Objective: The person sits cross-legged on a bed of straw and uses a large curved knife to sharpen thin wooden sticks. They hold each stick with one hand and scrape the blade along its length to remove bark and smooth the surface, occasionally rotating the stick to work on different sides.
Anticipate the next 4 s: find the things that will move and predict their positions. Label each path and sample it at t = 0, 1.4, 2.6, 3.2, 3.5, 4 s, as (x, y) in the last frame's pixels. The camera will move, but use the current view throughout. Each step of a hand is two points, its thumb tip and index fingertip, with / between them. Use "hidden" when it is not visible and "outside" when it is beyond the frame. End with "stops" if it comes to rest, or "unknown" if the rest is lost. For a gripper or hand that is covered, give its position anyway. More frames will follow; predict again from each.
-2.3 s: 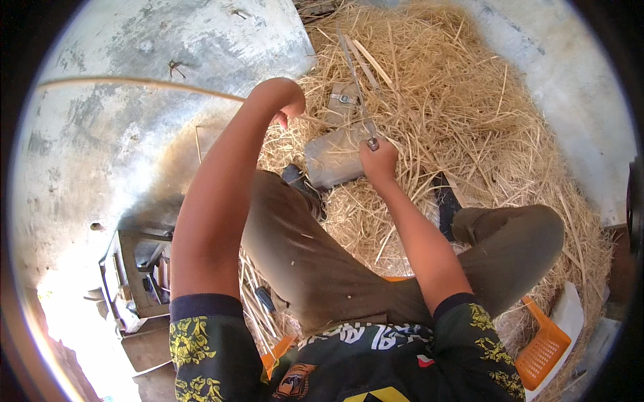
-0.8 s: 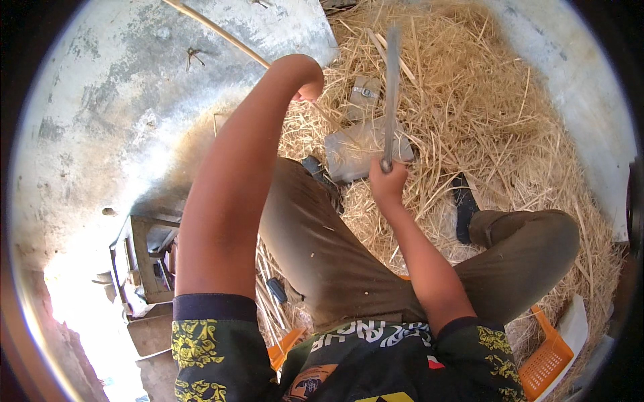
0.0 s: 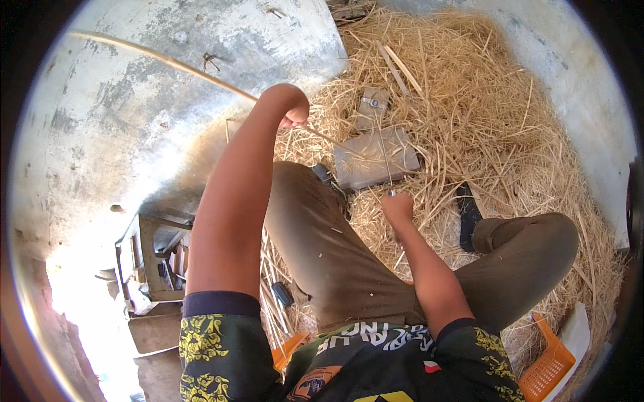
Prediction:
long thin wooden stick: (241, 93) (243, 93) (421, 97) (471, 169) (436, 140) (409, 125)
large curved knife: (385, 166) (377, 198) (426, 72) (535, 83) (544, 47) (395, 106)
left hand: (303, 122)/(291, 127) (299, 126)/(294, 130) (418, 119)/(413, 136) (441, 193)/(436, 208) (424, 160)/(422, 185) (403, 146)/(404, 178)
right hand: (385, 197)/(390, 202) (388, 227)/(395, 226) (481, 85)/(489, 79) (532, 94)/(537, 100) (535, 80)/(535, 93) (459, 105)/(471, 104)

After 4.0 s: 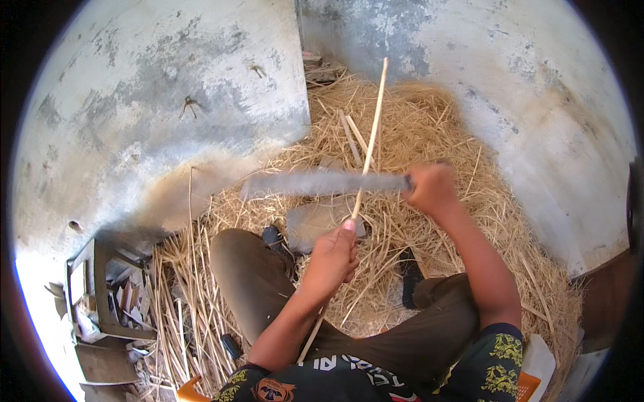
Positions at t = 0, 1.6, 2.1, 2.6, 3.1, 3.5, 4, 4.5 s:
long thin wooden stick: (358, 203) (386, 222) (392, 235) (386, 222) (377, 215) (379, 216) (382, 221) (371, 214)
large curved knife: (347, 182) (447, 137) (483, 172) (492, 126) (390, 155) (391, 154) (381, 183) (366, 192)
left hand: (352, 221)/(350, 248) (378, 237)/(376, 262) (387, 247)/(386, 264) (376, 233)/(382, 250) (373, 226)/(374, 245) (375, 228)/(377, 249) (378, 229)/(379, 248) (369, 223)/(371, 241)
right hand: (405, 182)/(416, 181) (453, 155)/(458, 156) (478, 177)/(487, 183) (482, 160)/(486, 182) (434, 181)/(444, 189) (433, 179)/(442, 182) (432, 196)/(438, 194) (422, 194)/(429, 191)

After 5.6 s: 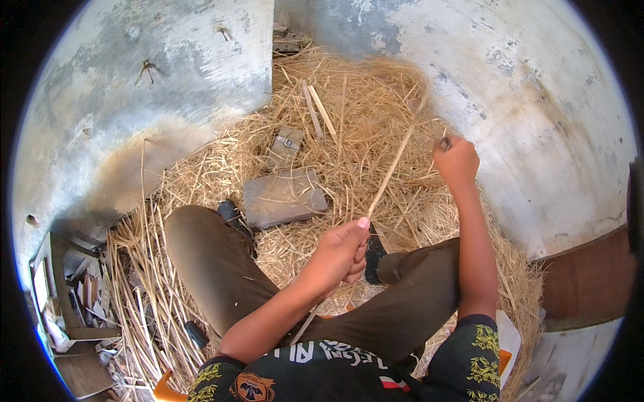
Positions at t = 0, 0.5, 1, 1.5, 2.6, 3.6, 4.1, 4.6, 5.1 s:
long thin wooden stick: (375, 203) (363, 195) (346, 188) (337, 187) (357, 195) (355, 202) (342, 198) (345, 203) (328, 192)
large curved knife: (428, 126) (440, 115) (367, 127) (344, 143) (388, 109) (435, 127) (442, 103) (405, 104) (325, 152)
left hand: (364, 218)/(361, 243) (358, 207)/(351, 233) (346, 203)/(344, 225) (335, 200)/(332, 219) (350, 211)/(346, 234) (352, 219)/(347, 242) (343, 214)/(331, 224) (339, 224)/(329, 229) (329, 211)/(320, 218)
right hand: (437, 146)/(443, 147) (452, 159)/(455, 167) (415, 159)/(421, 163) (395, 164)/(404, 163) (416, 144)/(422, 149) (439, 144)/(445, 153) (436, 145)/(439, 157) (420, 147)/(426, 148) (380, 166)/(387, 162)

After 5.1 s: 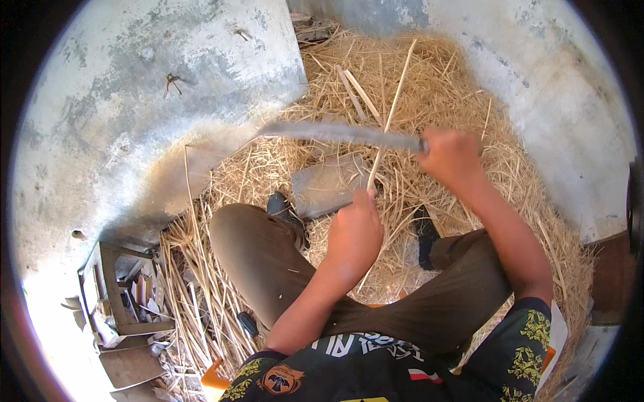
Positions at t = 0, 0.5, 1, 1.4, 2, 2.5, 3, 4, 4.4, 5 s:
long thin wooden stick: (372, 179) (381, 188) (386, 186) (399, 193) (406, 190) (406, 183) (395, 183) (384, 180) (401, 182) (377, 175)
large curved knife: (367, 137) (405, 108) (421, 89) (458, 69) (540, 103) (407, 109) (383, 129) (387, 128) (387, 145) (383, 127)
left hand: (375, 200)/(366, 207) (383, 206)/(374, 216) (385, 203)/(378, 213) (394, 214)/(385, 223) (403, 210)/(393, 227) (397, 193)/(388, 225) (383, 194)/(386, 210) (384, 193)/(384, 214) (398, 199)/(397, 223) (375, 193)/(376, 214)
right hand: (426, 147)/(433, 143) (452, 133)/(458, 132) (464, 120)/(471, 121) (478, 112)/(483, 114) (522, 124)/(520, 134) (454, 137)/(461, 135) (443, 138)/(450, 137) (439, 142)/(447, 144) (446, 131)/(452, 132) (439, 143)/(445, 143)

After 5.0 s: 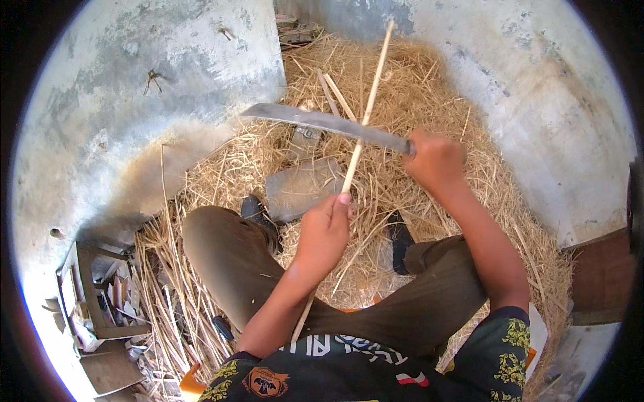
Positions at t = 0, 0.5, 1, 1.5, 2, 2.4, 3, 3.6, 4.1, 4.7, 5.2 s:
long thin wooden stick: (349, 179) (375, 194) (382, 198) (382, 194) (74, 47) (105, 90) (128, 71) (142, 135) (191, 126) (204, 185) (183, 190)
large curved knife: (357, 131) (393, 101) (389, 94) (503, 162) (494, 152) (464, 125) (412, 146) (368, 129) (363, 181) (312, 238) (384, 180)
left hand: (348, 197)/(348, 217) (368, 211)/(367, 235) (374, 214)/(368, 243) (377, 217)/(369, 236) (88, 69)/(96, 79) (178, 86)/(178, 81) (150, 68)/(187, 54) unknown
right hand: (414, 147)/(419, 147) (431, 127)/(437, 129) (444, 119)/(450, 121) (497, 153)/(496, 157) (485, 146)/(485, 152) (446, 132)/(444, 139) (401, 173)/(399, 181) (361, 206)/(368, 226) (330, 250)/(335, 268) (325, 269)/(334, 285) (353, 248)/(354, 264)

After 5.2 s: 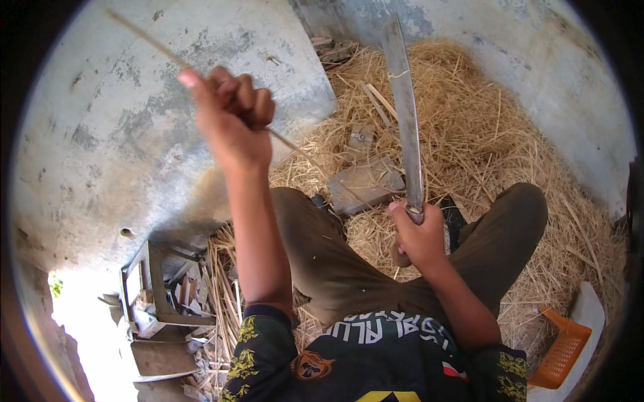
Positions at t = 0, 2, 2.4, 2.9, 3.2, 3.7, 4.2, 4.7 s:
long thin wooden stick: (268, 130) (284, 214) (277, 221) (389, 192) (417, 124) (402, 118) (370, 132) (341, 142)
large curved knife: (410, 146) (323, 185) (412, 150) (468, 120) (467, 78) (398, 85) (364, 125) (329, 143)
left hand: (159, 74)/(213, 101) (162, 329)/(208, 304) (161, 347)/(202, 324) (342, 298)/(357, 290) (363, 245)/(366, 247) (401, 135)/(406, 152) (374, 136)/(379, 144) (345, 148)/(353, 159)
right hand: (394, 205)/(397, 220) (356, 214)/(363, 209) (395, 170)/(388, 180) (433, 137)/(436, 143) (436, 101)/(435, 106) (438, 99)/(444, 97) (403, 114)/(407, 112) (368, 131)/(368, 123)

